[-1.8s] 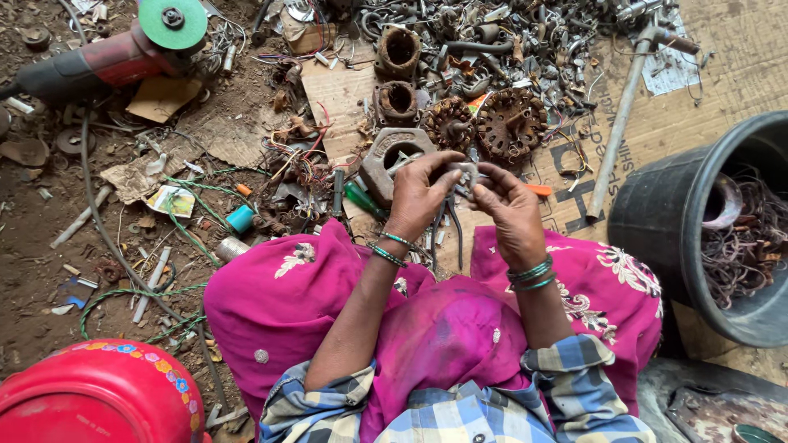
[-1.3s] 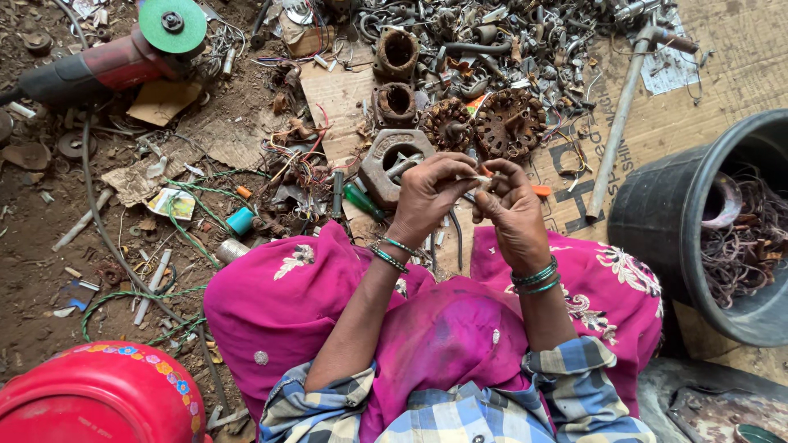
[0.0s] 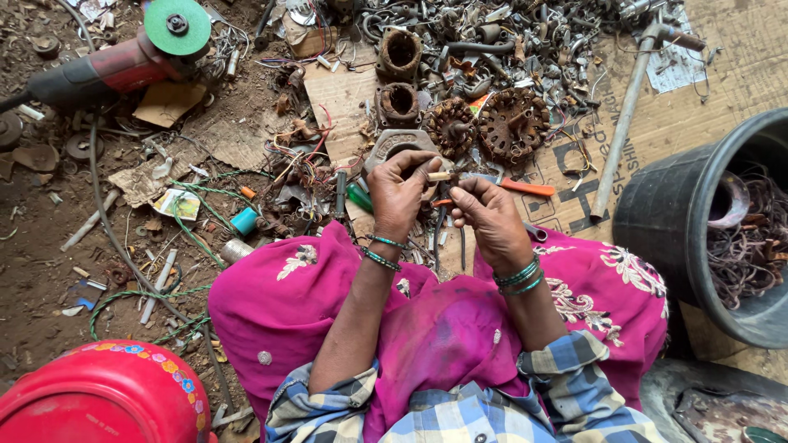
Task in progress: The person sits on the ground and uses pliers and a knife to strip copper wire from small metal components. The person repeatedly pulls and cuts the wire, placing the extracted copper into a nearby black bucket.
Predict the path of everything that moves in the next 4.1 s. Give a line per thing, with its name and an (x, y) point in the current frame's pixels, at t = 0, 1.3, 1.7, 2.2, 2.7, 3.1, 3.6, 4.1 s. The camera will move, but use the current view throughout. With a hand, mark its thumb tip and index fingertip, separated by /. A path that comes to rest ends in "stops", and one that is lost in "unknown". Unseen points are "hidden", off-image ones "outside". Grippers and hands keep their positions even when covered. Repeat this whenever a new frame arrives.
small cream sleeve with copper wire: (440, 177) (492, 195) (487, 191) (568, 150) (477, 166) (481, 173) (476, 181) (475, 192)
left hand: (436, 161)/(435, 156) (480, 191)/(476, 189) (485, 192)/(476, 201) (414, 203)/(411, 195) (477, 178)/(469, 161) (475, 181)/(478, 159) (468, 168)/(466, 188) (468, 181)/(475, 197)
right hand: (460, 193)/(457, 188) (507, 184)/(490, 194) (504, 178)/(492, 188) (590, 148)/(576, 159) (494, 174)/(484, 169) (494, 177)/(478, 183) (486, 182)/(473, 181) (489, 186)/(488, 179)

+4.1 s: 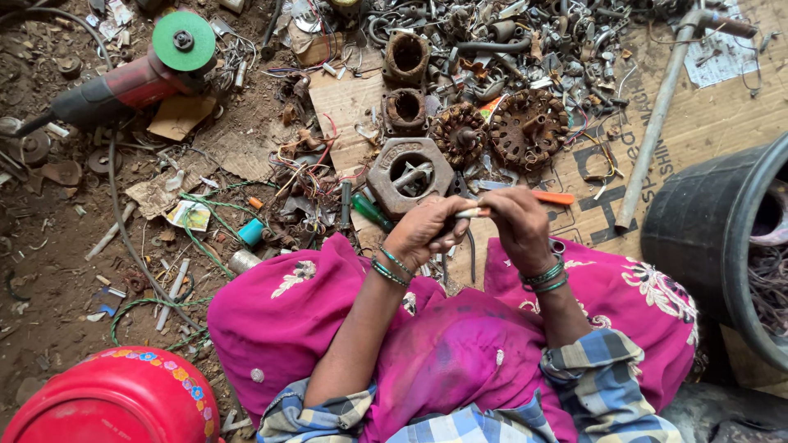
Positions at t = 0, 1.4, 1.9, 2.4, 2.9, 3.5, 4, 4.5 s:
small cream sleeve with copper wire: (472, 213) (236, 161) hidden hidden hidden hidden hidden hidden
rusty square motor stator: (404, 110) (404, 110) (404, 110) (398, 111) (394, 111) (435, 184) (487, 255) (472, 221)
left hand: (466, 200)/(473, 217) (251, 162)/(230, 150) (218, 179)/(170, 164) (229, 166)/(212, 153) (233, 163)/(218, 151) (314, 154)/(308, 142) (465, 292)/(500, 218) (479, 238)/(468, 190)
right hand: (486, 208)/(484, 200) (731, 239)/(731, 237) (642, 190)/(653, 179) (394, 132)/(421, 86) (387, 125)/(406, 87) (480, 177)/(441, 148) (505, 226)/(479, 220) (525, 218)/(482, 217)

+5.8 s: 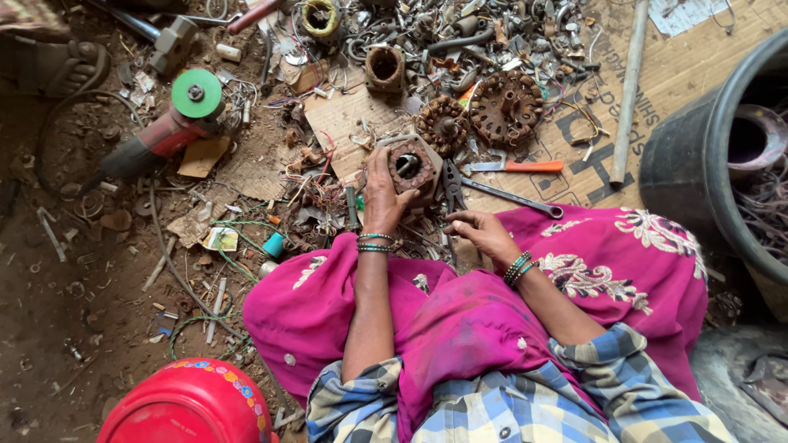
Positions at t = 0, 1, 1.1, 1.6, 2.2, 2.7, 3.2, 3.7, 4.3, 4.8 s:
green-handled screwdriver: (425, 223) (425, 223) (425, 223) (420, 229) (417, 213) (371, 200) (390, 137) (390, 143) (395, 151) (419, 151)
dark metal pliers: (453, 197) (453, 197) (453, 197) (453, 197) (453, 197) (453, 197) (453, 197) (459, 200) (468, 210) (472, 210)
left hand: (417, 191)/(387, 145) (421, 198)/(374, 147) (421, 198)/(371, 145) (414, 203)/(363, 152) (373, 192)/(358, 180) (362, 181)/(364, 179) (415, 135)/(402, 125) (415, 149)/(399, 141) (420, 154)/(402, 143) (439, 159)/(428, 143)
right hand: (457, 224)/(448, 218) (441, 244)/(428, 232) (441, 245)/(427, 232) (440, 239)/(435, 229) (460, 228)/(449, 229) (467, 225)/(458, 212) (477, 212)/(485, 193) (449, 245)/(467, 196) (471, 214)/(459, 210) (476, 209)/(462, 215)

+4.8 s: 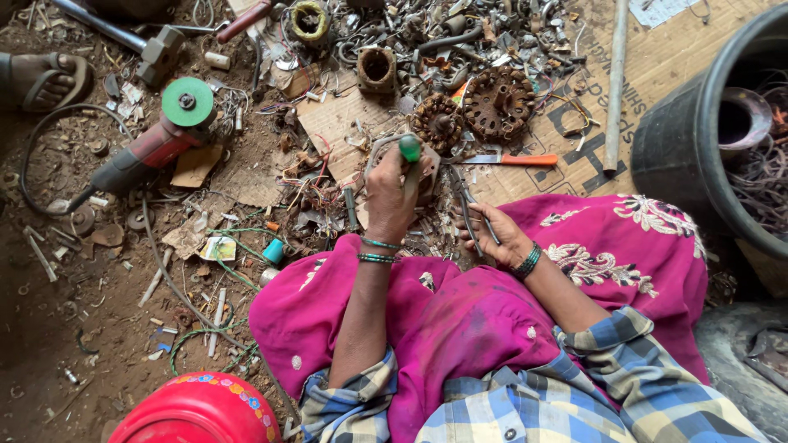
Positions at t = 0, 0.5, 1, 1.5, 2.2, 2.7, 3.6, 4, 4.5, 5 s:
green-handled screwdriver: (409, 151) (405, 154) (293, 135) (400, 171) (438, 216) stops
dark metal pliers: (467, 207) (467, 208) (469, 210) (464, 202) (465, 209) (485, 188) (481, 188) (481, 188) (475, 196) (463, 196)
dark steel chisel: (350, 208) (350, 208) (350, 208) (350, 208) (347, 200) (346, 194) (396, 162) (399, 163) (407, 164) (418, 173)
left hand: (428, 158)/(417, 143) (424, 161)/(416, 143) (324, 142)/(307, 140) (415, 185)/(399, 182) (352, 197)/(349, 196) (352, 199)/(341, 200) (415, 163)/(403, 150) (416, 165)/(406, 151) (421, 170)/(412, 151) (428, 173)/(425, 159)
right hand: (472, 205)/(458, 213) (471, 207)/(460, 215) (473, 207)/(465, 214) (464, 219)/(464, 216) (463, 221)/(463, 221) (478, 215)/(488, 198) (473, 207)/(475, 203) (473, 208)/(476, 202) (470, 208)/(471, 209) (464, 220)/(466, 223)

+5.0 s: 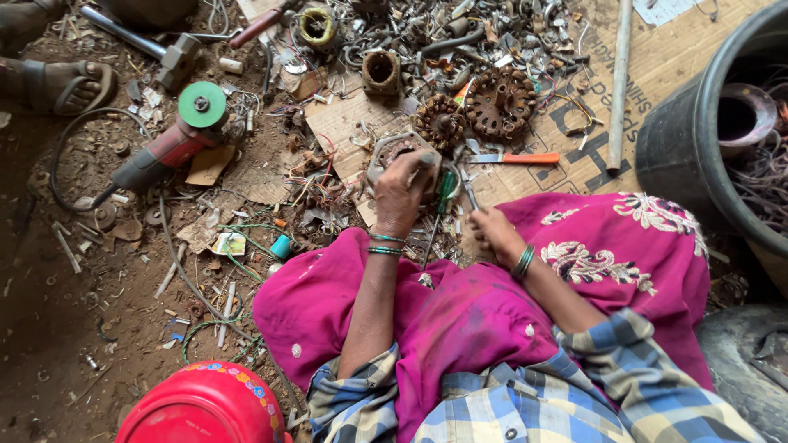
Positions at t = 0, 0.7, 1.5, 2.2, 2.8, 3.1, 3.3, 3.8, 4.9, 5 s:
dark metal pliers: (469, 192) (471, 174) (689, 287) (522, 172) (543, 171) (554, 174) (577, 197) (460, 195) (519, 167) (514, 170)
dark steel chisel: (422, 164) (437, 171) (438, 170) (404, 157) (416, 160) (420, 162) (430, 164) hidden (427, 158) (415, 151)
left hand: (432, 166)/(430, 152) (445, 172)/(436, 158) (445, 180)/(438, 165) (417, 158)/(412, 144) (425, 163)/(424, 149) (430, 164)/(427, 151) (440, 166)/(435, 156) (444, 171)/(438, 156) (440, 157)/(436, 148) (428, 153)/(419, 143)
right hand: (470, 216)/(472, 219) (490, 222)/(503, 170) (496, 232)/(522, 186) (503, 231)/(526, 195) (512, 234)/(538, 202) (517, 238)/(544, 197) (533, 241)/(566, 196) (474, 235)/(497, 193) (505, 226)/(526, 194) (500, 227)/(521, 200)

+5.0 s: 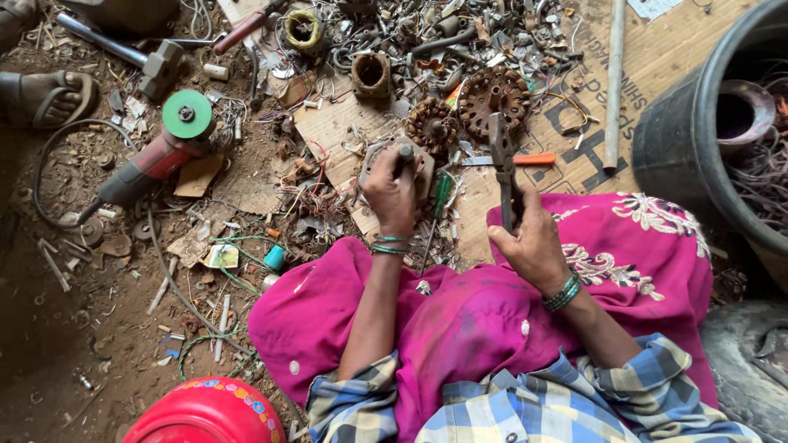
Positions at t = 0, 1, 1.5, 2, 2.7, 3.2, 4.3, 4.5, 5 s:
dark metal pliers: (504, 169) (496, 185) (454, 205) (456, 195) (453, 166) (456, 160) (474, 204) (461, 190) (431, 182)
dark steel chisel: (404, 155) (401, 155) (387, 162) (394, 153) (423, 161) (431, 159) (416, 149) (403, 159) (366, 148)
left hand: (417, 156)/(408, 146) (411, 159)/(402, 144) (400, 148)/(389, 139) (409, 154)/(399, 143) (427, 171)/(425, 154) (432, 164)/(430, 146) (419, 156)/(416, 144) (412, 153)/(410, 142) (395, 146)/(382, 138)
right hand: (493, 227)/(512, 198) (458, 229)/(462, 203) (449, 231)/(444, 219) (455, 231)/(451, 220) (468, 217)/(487, 194) (476, 205)/(501, 184) (455, 227)/(460, 204) (449, 225)/(451, 206) (433, 220)/(430, 214)

